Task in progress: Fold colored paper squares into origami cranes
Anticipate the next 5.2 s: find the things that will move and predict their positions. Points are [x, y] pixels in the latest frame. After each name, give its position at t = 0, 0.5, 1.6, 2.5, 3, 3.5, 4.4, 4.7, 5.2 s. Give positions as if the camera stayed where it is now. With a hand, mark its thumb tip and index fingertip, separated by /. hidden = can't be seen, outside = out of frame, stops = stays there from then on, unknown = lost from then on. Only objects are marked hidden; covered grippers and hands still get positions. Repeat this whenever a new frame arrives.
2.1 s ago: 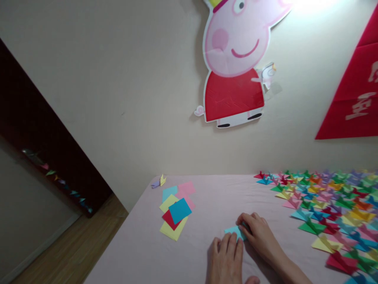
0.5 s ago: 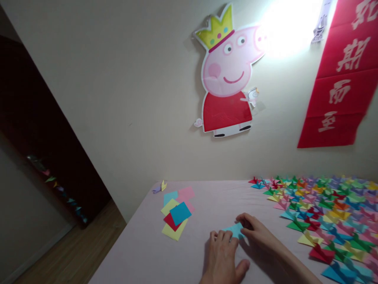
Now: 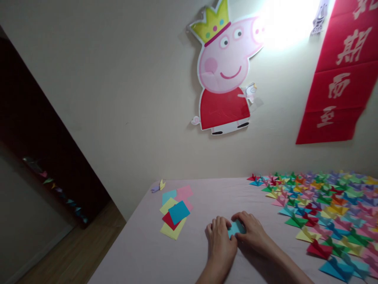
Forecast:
light blue origami paper: [234, 229] [233, 230] [226, 225] [227, 222] [227, 228] stops
left hand: [227, 240]/[231, 230] [220, 247]/[228, 228] [223, 221]/[213, 209] [225, 225]/[222, 221] [230, 230]/[222, 216] [228, 229]/[226, 223] [227, 223]/[226, 225] stops
right hand: [241, 235]/[233, 223] [246, 232]/[234, 219] [235, 224]/[234, 221] [234, 224]/[232, 222] [236, 223]/[234, 224] [233, 225]/[233, 228] stops

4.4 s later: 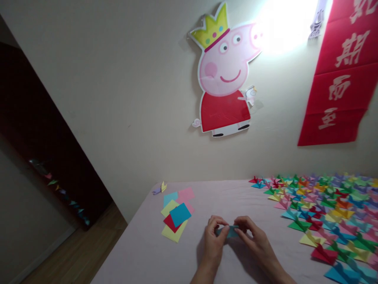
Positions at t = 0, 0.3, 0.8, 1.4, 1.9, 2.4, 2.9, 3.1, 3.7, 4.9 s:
light blue origami paper: [231, 232] [231, 232] [230, 233] [233, 217] [235, 222] [233, 227] [232, 235] [233, 236] [230, 225] [237, 247]
left hand: [228, 225]/[228, 228] [228, 225]/[227, 228] [228, 224]/[226, 228] [233, 226]/[235, 229] [225, 226]/[231, 227] [229, 227]/[231, 230] [229, 226]/[229, 232] [229, 227]/[229, 233] [231, 230]/[232, 233] [236, 259]/[241, 253]
right hand: [235, 228]/[236, 227] [234, 228]/[234, 228] [234, 229]/[234, 232] [236, 228]/[237, 235] [238, 228]/[233, 224] [234, 227]/[236, 231] [233, 228]/[236, 234] [232, 229]/[232, 233] [235, 223]/[236, 229] [235, 234]/[234, 235]

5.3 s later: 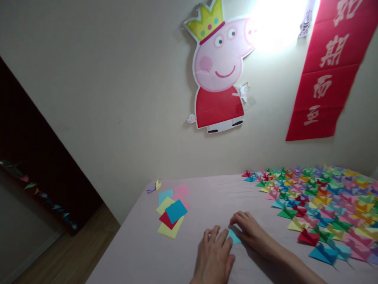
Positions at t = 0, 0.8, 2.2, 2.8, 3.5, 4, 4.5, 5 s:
left hand: [234, 257]/[233, 240] [237, 259]/[233, 240] [242, 267]/[235, 250] [243, 269]/[237, 245] [244, 266]/[237, 244] [243, 266]/[237, 244] [248, 266]/[237, 237] [235, 251]/[234, 233]
right hand: [236, 230]/[231, 229] [243, 239]/[232, 233] [233, 234]/[235, 239] [233, 234]/[235, 238] [239, 235]/[235, 231] [241, 238]/[234, 230] [243, 227]/[240, 226] [247, 247]/[237, 236]

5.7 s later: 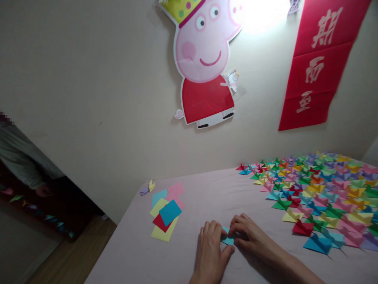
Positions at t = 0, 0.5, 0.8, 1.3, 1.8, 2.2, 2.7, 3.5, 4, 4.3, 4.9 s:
left hand: [227, 244]/[228, 239] [221, 239]/[225, 240] [220, 237]/[225, 238] [221, 238]/[224, 236] [222, 238]/[225, 236] [220, 240]/[225, 239] [220, 240]/[226, 239] [220, 242]/[224, 238] [218, 242]/[224, 233] [218, 244]/[224, 230] [217, 235]/[223, 232]
right hand: [237, 240]/[231, 241] [232, 234]/[233, 240] [233, 232]/[233, 238] [232, 231]/[233, 237] [233, 233]/[232, 236] [237, 232]/[231, 236] [236, 237]/[230, 236] [236, 234]/[229, 234] [235, 230]/[230, 230] [235, 239]/[229, 234] [231, 230]/[230, 236]

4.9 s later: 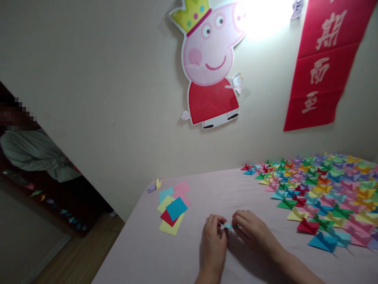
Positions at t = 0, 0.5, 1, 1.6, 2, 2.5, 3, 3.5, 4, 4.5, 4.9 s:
light blue origami paper: [228, 226] [236, 234] [235, 233] [235, 232] [235, 232] [234, 232] [236, 232] [237, 233] [237, 233] [238, 237] [237, 240]
left hand: [222, 231]/[228, 227] [226, 252]/[238, 244] [229, 253]/[239, 246] [236, 251]/[240, 242] [238, 249]/[241, 240] [237, 249]/[240, 240] [239, 253]/[240, 239] [232, 252]/[238, 245] [236, 252]/[241, 234] [236, 243]/[238, 239] [236, 249]/[237, 242]
right hand: [236, 225]/[235, 232] [245, 236]/[246, 244] [239, 229]/[241, 235] [239, 229]/[241, 234] [239, 229]/[241, 233] [240, 229]/[239, 233] [245, 236]/[237, 228] [247, 230]/[238, 225] [238, 229]/[237, 233] [245, 236]/[238, 226] [242, 236]/[238, 240]

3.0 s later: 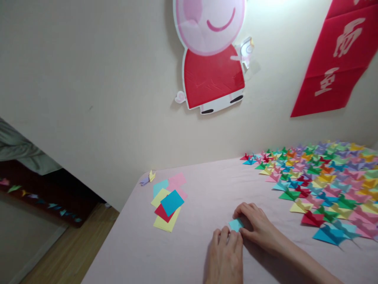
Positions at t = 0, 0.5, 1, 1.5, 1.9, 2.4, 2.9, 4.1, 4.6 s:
light blue origami paper: [236, 226] [237, 227] [237, 227] [238, 232] [237, 235] [235, 230] stops
left hand: [239, 247]/[240, 233] [232, 247]/[238, 240] [236, 247]/[242, 229] [236, 238]/[239, 234] [237, 244]/[237, 237] [226, 231]/[231, 234] [229, 232]/[233, 235] [226, 231]/[232, 232] [227, 232]/[231, 232]
right hand: [246, 230]/[237, 222] [248, 224]/[238, 219] [239, 223]/[237, 227] [246, 230]/[239, 220] [242, 230]/[238, 234] [240, 229]/[240, 235] [240, 227]/[239, 233] [242, 226]/[240, 229] [239, 223]/[239, 230]

